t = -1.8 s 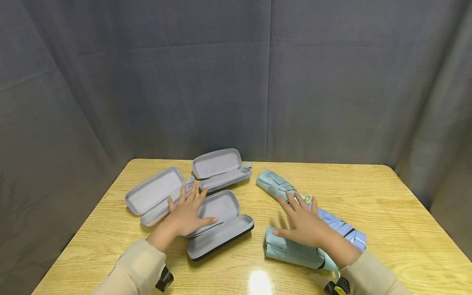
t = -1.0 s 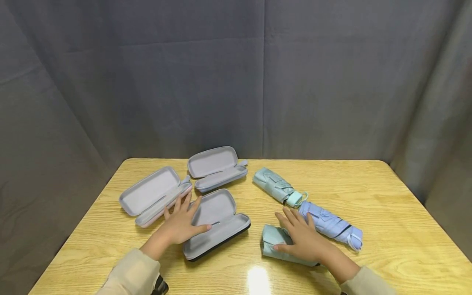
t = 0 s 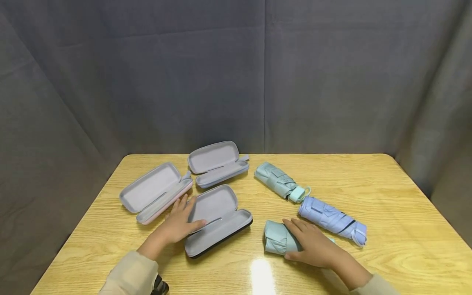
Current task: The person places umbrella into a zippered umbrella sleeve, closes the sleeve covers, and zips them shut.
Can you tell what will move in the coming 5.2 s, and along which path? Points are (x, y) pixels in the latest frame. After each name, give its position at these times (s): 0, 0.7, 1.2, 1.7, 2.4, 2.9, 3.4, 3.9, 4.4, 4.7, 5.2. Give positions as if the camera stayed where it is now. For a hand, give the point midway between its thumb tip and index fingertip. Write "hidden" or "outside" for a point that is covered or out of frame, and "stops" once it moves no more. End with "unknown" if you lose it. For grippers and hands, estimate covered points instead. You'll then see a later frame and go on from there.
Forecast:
mint green folded umbrella: (299, 242) (298, 242) (299, 242) (298, 242) (298, 240) (298, 238) (294, 233) (286, 226) (279, 223) (273, 222) (264, 221)
left hand: (204, 204) (193, 202) (185, 204) (183, 206) (185, 204) (185, 203) (186, 201) (189, 200) (190, 198) stops
right hand: (282, 231) (288, 234) (293, 236) (293, 236) (293, 234) (293, 233) (289, 226) (282, 222) (274, 219) (270, 219) (260, 219)

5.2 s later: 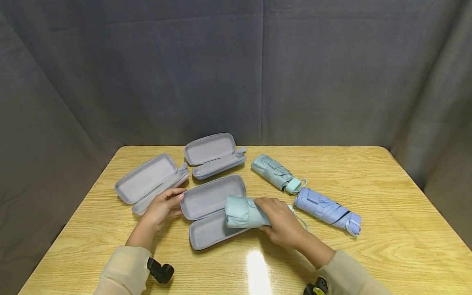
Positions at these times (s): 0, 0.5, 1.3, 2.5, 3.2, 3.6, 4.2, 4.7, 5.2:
mint green folded umbrella: (260, 213) (252, 216) (242, 215) (227, 222) (227, 224) (226, 227) stops
right hand: (257, 211) (249, 213) (241, 211) (228, 218) (227, 220) stops

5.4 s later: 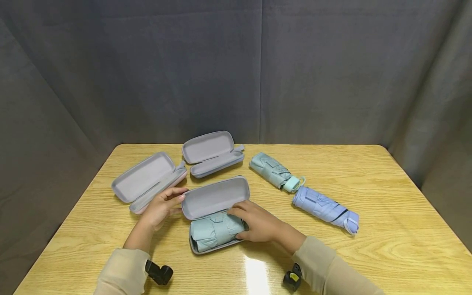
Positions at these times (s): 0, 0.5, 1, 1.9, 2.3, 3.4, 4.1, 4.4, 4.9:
right hand: (233, 219) (251, 212) (256, 213) (259, 216) (259, 219) (251, 210) (253, 218) (255, 220) (257, 219)

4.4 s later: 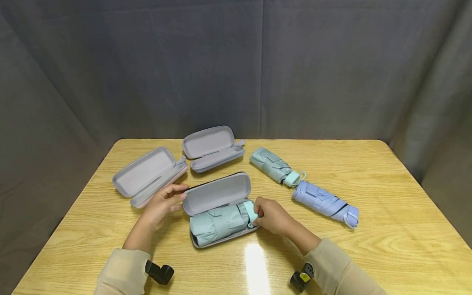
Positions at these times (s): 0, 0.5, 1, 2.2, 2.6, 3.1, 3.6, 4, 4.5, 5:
black zippered umbrella case with gray lining: (221, 210) (221, 210) (221, 211) (224, 216) (224, 217) (225, 218) stops
left hand: (191, 188) (192, 188) (193, 188) (197, 201) (198, 203) (200, 206) (202, 211) (204, 214) stops
right hand: (255, 215) (258, 214) (257, 213) (254, 199) (255, 195) (255, 192) (254, 194) (253, 197) (252, 200) (250, 200)

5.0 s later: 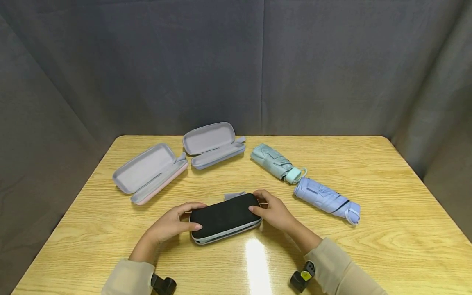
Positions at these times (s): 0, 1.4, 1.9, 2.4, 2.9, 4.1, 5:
left hand: (207, 211) (213, 201) (222, 197) (228, 194) (229, 194) (229, 196) (212, 202)
right hand: (251, 197) (249, 200) (249, 199) (249, 199) (247, 208) (243, 212) unknown

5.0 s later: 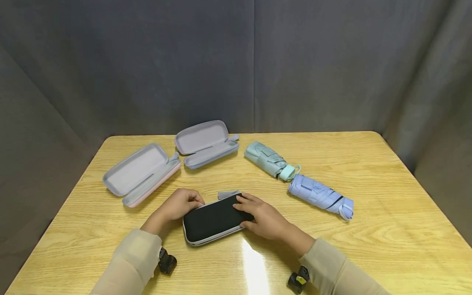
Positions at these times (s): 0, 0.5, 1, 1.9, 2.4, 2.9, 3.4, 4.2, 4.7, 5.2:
black zippered umbrella case with gray lining: (218, 219) (218, 219) (219, 214) (224, 208) (224, 208) (224, 208) (225, 203) stops
left hand: (206, 202) (191, 209) (193, 203) (197, 197) (192, 201) (190, 207) (192, 209) (193, 211) (194, 213) (193, 208)

